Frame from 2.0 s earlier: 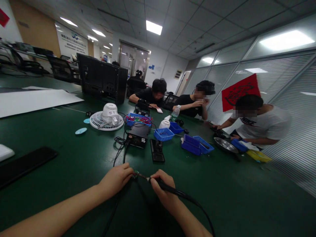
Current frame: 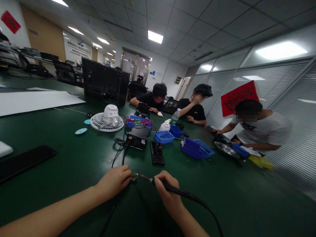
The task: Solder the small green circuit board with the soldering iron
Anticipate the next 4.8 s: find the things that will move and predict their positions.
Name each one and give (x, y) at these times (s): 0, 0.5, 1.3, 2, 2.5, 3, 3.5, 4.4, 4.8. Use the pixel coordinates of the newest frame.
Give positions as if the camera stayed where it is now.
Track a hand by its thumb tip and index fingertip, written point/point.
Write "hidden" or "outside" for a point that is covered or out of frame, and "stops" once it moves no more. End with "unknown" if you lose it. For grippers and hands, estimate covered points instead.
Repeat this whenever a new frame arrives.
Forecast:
black soldering iron: (165, 186) (163, 187) (163, 191) (162, 193) (162, 193) (162, 193) (162, 193) (162, 194) (163, 188)
right hand: (156, 179)/(155, 185) (154, 180)/(153, 187) (152, 183)/(152, 189) (152, 185)/(151, 190) (152, 185)/(151, 191) (152, 185)/(151, 191) (152, 185)/(151, 192) (152, 185)/(151, 191) (154, 183)/(153, 188)

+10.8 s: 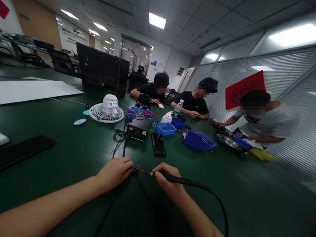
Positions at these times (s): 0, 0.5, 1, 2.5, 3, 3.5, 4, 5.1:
black soldering iron: (165, 176) (166, 174) (168, 177) (165, 185) stops

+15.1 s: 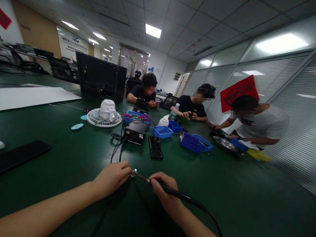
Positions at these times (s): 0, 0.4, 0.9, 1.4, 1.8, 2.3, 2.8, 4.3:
left hand: (128, 174)/(129, 176) (127, 175)/(128, 177) (128, 175)/(129, 177) (129, 174)/(137, 170) (128, 173)/(134, 171) (127, 171)/(132, 170) (127, 170)/(131, 170) (126, 167)/(129, 164)

